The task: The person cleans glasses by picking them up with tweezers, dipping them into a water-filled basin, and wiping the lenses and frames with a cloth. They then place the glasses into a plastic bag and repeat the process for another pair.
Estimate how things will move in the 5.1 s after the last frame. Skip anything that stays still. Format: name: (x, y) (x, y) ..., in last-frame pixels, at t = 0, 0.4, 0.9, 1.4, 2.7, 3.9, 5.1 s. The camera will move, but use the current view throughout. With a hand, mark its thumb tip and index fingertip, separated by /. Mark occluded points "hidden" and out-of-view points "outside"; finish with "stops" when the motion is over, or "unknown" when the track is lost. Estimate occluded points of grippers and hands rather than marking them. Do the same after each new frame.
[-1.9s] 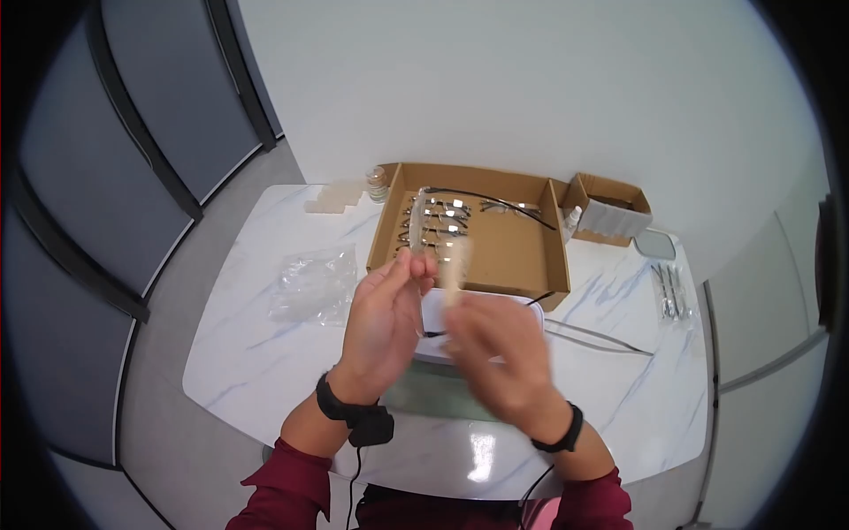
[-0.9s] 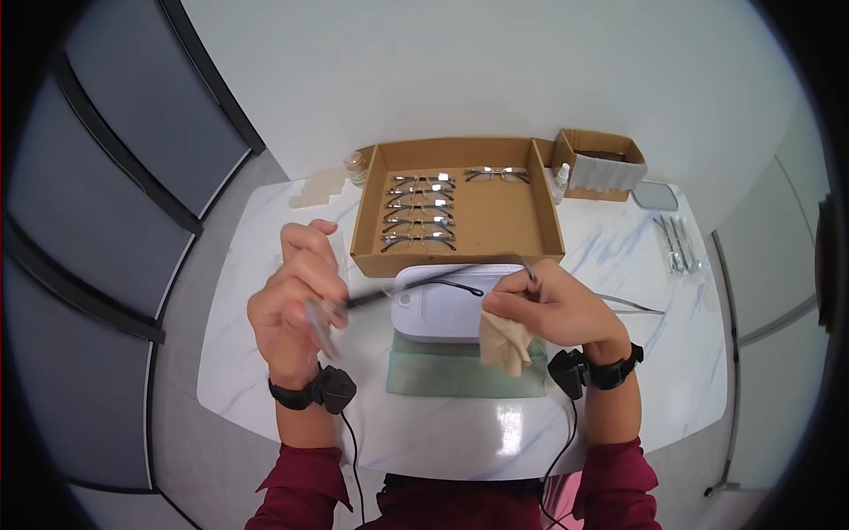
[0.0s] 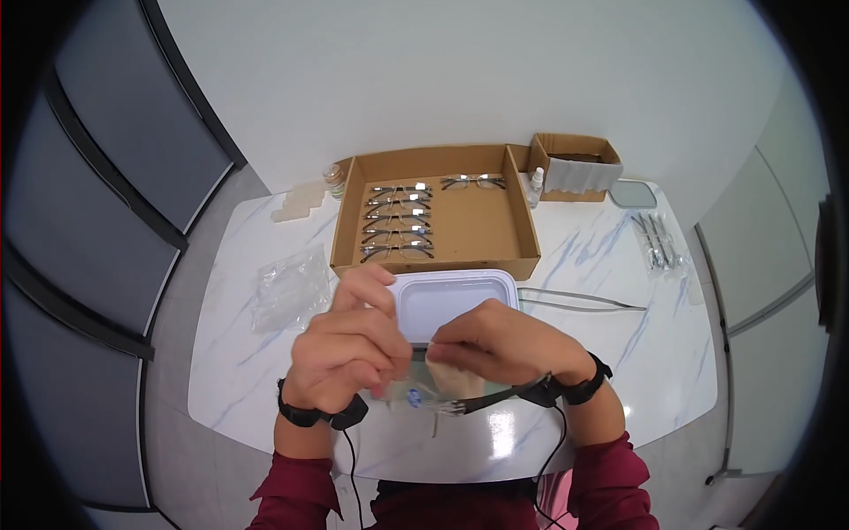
clear-lens glasses with black temples: (422, 388) (282, 241) (358, 246) (430, 290) (390, 256) (318, 236) (373, 264)
beige cleaning cloth: (455, 375) (516, 310) (577, 223) (479, 296) hidden (614, 351) (619, 346)
left hand: (376, 378)/(383, 375) (248, 249)/(275, 281) (318, 239)/(336, 277) (405, 290)/(408, 328) (349, 266)/(378, 294) (298, 239)/(297, 255) (342, 271)/(379, 276)
right hand: (437, 358)/(442, 357) (496, 286)/(502, 304) (623, 210)/(592, 197) (488, 278)/(483, 254) (410, 354)/(390, 325) (621, 331)/(627, 322) (421, 295)/(396, 341)

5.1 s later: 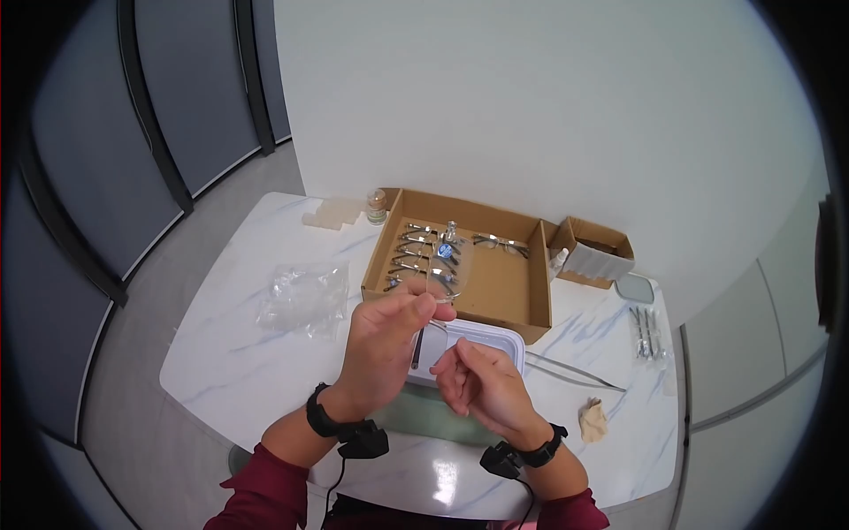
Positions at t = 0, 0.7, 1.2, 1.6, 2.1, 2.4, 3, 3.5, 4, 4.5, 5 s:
clear-lens glasses with black temples: (438, 302) (446, 306) (439, 297) (480, 328) (478, 359) (474, 377) (464, 387) (464, 377) (506, 295) (452, 302) (452, 297)
left hand: (420, 302)/(447, 315) (428, 299)/(455, 314) (418, 290)/(444, 300) (468, 351)/(461, 349) (456, 379)/(453, 369) (459, 394)/(460, 380) (454, 403)/(451, 392) (456, 387)/(459, 386) (435, 301)/(442, 257) (431, 293)/(442, 290) (427, 283)/(440, 278)
right hand: (466, 339)/(433, 373) (451, 354)/(427, 384) (456, 353)/(432, 354) (559, 315)/(526, 305) (541, 355)/(528, 330) (527, 396)/(511, 376) (530, 405)/(514, 399) (523, 387)/(519, 371) (565, 323)/(562, 310) (504, 338)/(503, 324) (507, 339)/(509, 308)

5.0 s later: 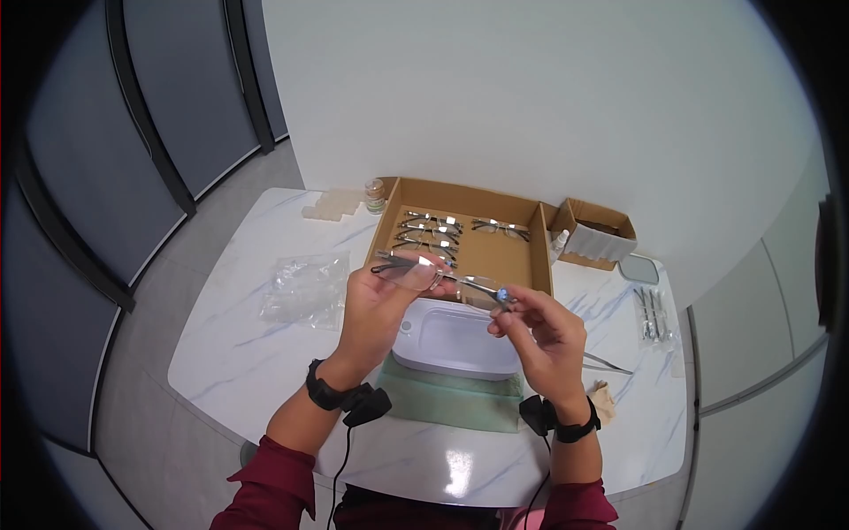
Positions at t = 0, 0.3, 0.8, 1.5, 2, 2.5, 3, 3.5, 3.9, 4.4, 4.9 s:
clear-lens glasses with black temples: (447, 278) (465, 286) (526, 266) (538, 254) (516, 265) (490, 274) (478, 302) (459, 306) (418, 316) (462, 293) (457, 288)
clear plastic bag: hidden hidden hidden (327, 289) (332, 286) (417, 282) (434, 307) (450, 309) (429, 321) (476, 297) (467, 289)
left hand: (421, 266)/(435, 260) (436, 281)/(448, 269) (446, 308)/(458, 275) (341, 313)/(334, 275) (351, 296)/(343, 270) (444, 295)/(442, 250) (452, 326)/(460, 272) (446, 320)/(449, 288) (453, 326)/(458, 316) (477, 312)/(468, 249) (400, 249)/(423, 263)
right hand: (505, 319)/(506, 289) (529, 313)/(524, 286) (585, 291)/(578, 280) (606, 295)/(600, 278) (582, 296)/(576, 281) (561, 305)/(559, 291) (542, 311)/(536, 299) (498, 316)/(489, 304) (468, 326)/(462, 314) (511, 304)/(498, 295) (527, 310)/(515, 291)

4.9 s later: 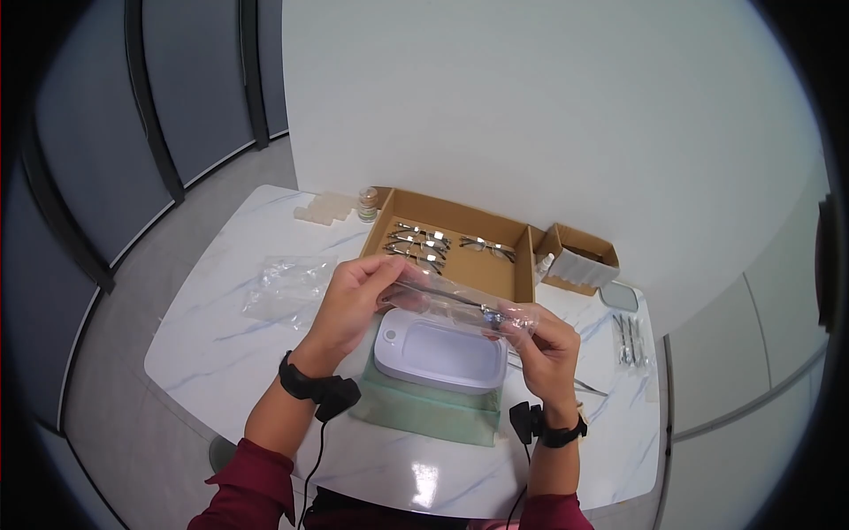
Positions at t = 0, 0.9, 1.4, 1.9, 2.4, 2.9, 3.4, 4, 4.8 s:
clear-lens glasses with black temples: (448, 301) (462, 300) (457, 308) (461, 320) (531, 295) (635, 341) stops
clear plastic bag: (458, 302) (466, 298) (463, 307) (465, 318) (534, 295) (637, 340) stops
long metal tweezers: (576, 384) (576, 384) (576, 384) (576, 384) (576, 384) (576, 384) (576, 384) (576, 384) (553, 383)
left hand: (396, 258)/(417, 274) (401, 258)/(420, 269) (407, 262)/(422, 272) (414, 268)/(423, 277) (375, 236)/(385, 217) (308, 218)/(325, 196) stops
right hand: (513, 326)/(503, 307) (524, 303)/(520, 304) (521, 301)/(514, 300) (503, 330)/(502, 337) (569, 322)/(564, 326) (629, 350)/(628, 355) (629, 353)/(631, 358) (626, 353)/(630, 358) (565, 391)/(568, 375)

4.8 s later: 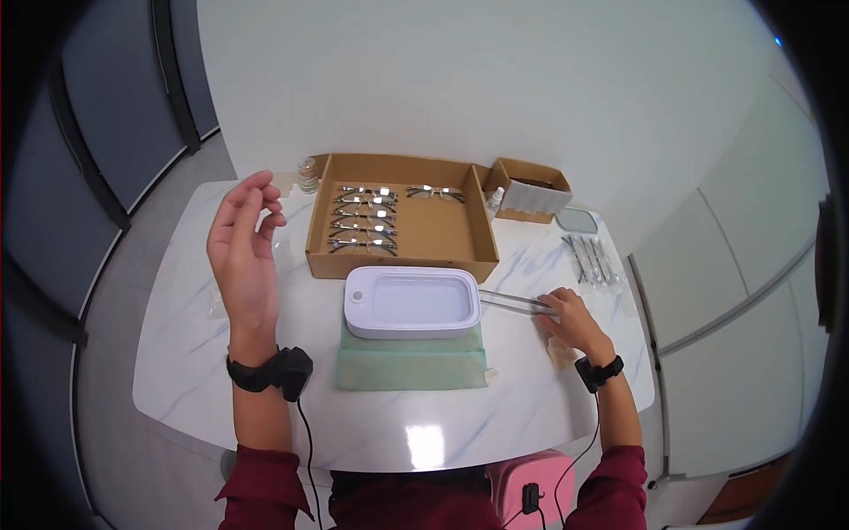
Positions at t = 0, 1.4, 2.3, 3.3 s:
long metal tweezers: (531, 306) (456, 189) (464, 216) (435, 312)
clear-lens glasses with black temples: (435, 193) (436, 194) (436, 189) (419, 292)
left hand: (250, 196)/(266, 174) (175, 204)/(188, 190) (174, 208)/(187, 194) unknown
right hand: (543, 318)/(542, 303) (494, 201)/(494, 194) (518, 226)/(522, 218) (510, 319)/(513, 315)

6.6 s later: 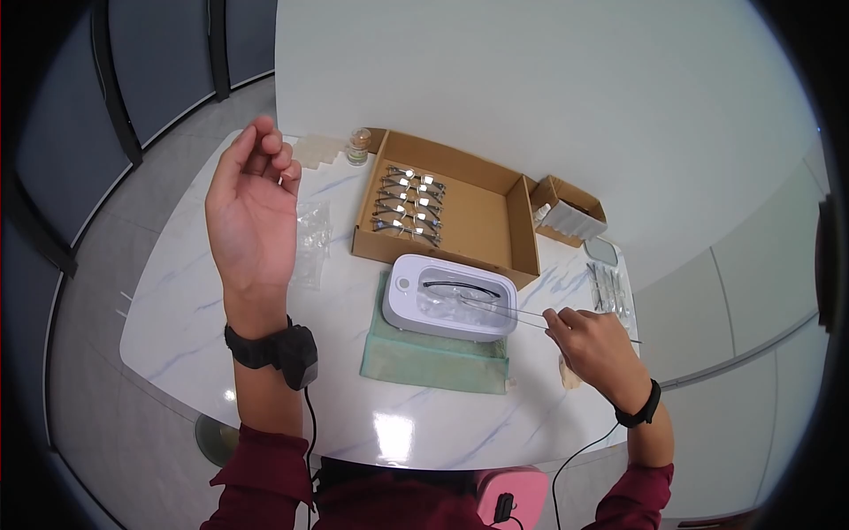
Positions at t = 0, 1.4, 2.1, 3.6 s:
long metal tweezers: (541, 319) (542, 319) (540, 304) (542, 301)
right hand: (556, 332)/(557, 320) (564, 330)/(562, 324) (555, 314)/(557, 307) (555, 313)/(555, 303)

